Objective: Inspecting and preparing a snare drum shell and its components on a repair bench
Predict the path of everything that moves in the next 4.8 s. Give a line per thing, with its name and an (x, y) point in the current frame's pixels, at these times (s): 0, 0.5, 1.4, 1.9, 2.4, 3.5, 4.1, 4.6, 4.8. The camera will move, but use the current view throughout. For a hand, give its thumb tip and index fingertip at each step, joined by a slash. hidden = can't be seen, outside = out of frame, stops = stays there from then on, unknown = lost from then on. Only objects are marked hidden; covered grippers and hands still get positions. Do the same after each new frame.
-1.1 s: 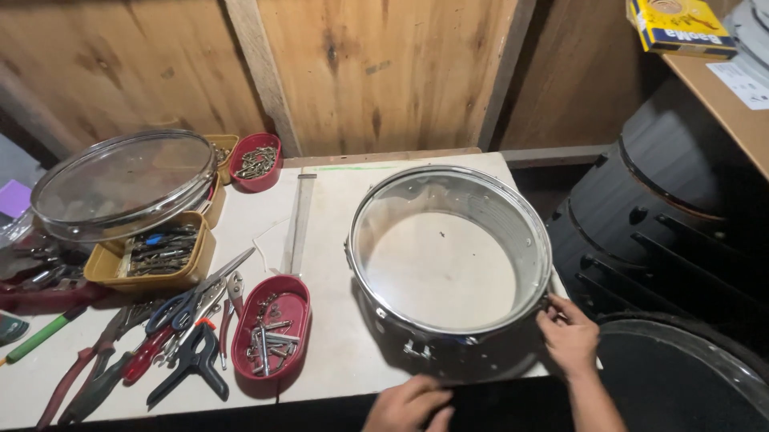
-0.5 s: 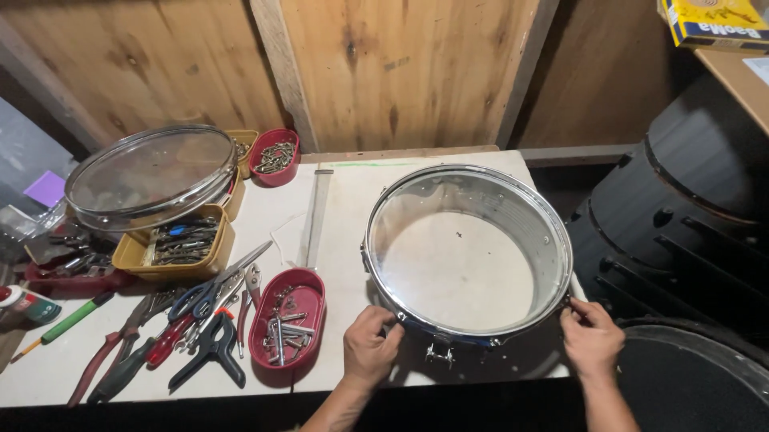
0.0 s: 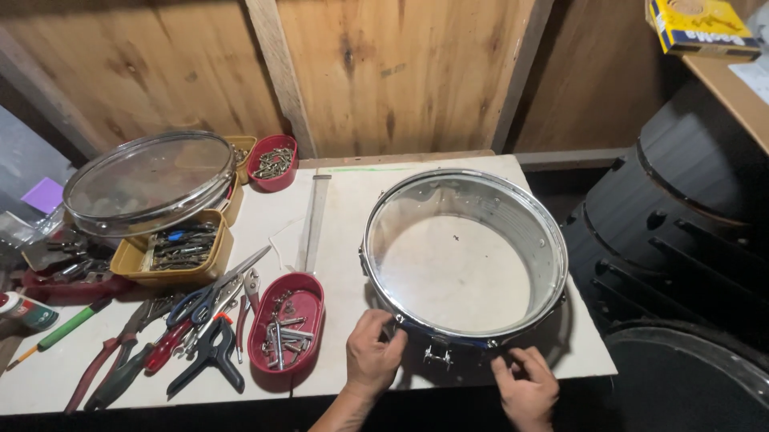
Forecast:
snare drum with clear head and chrome hoop: (464, 260) (467, 265) (471, 268) (471, 267) (471, 267) (469, 265) (433, 260) stops
left hand: (397, 327)/(397, 320) (406, 339)/(406, 335) (373, 296)/(375, 289) (372, 297)/(374, 289) (375, 296)/(374, 289) (372, 299)/(374, 288) (378, 339)/(373, 333) stops
right hand: (497, 356)/(505, 353) (507, 354)/(509, 355) (540, 348)/(542, 345) (537, 348)/(543, 343) (538, 348)/(544, 342) (538, 347)/(543, 344) (536, 295)/(540, 280) (550, 310)/(550, 306) (549, 311)/(549, 305)

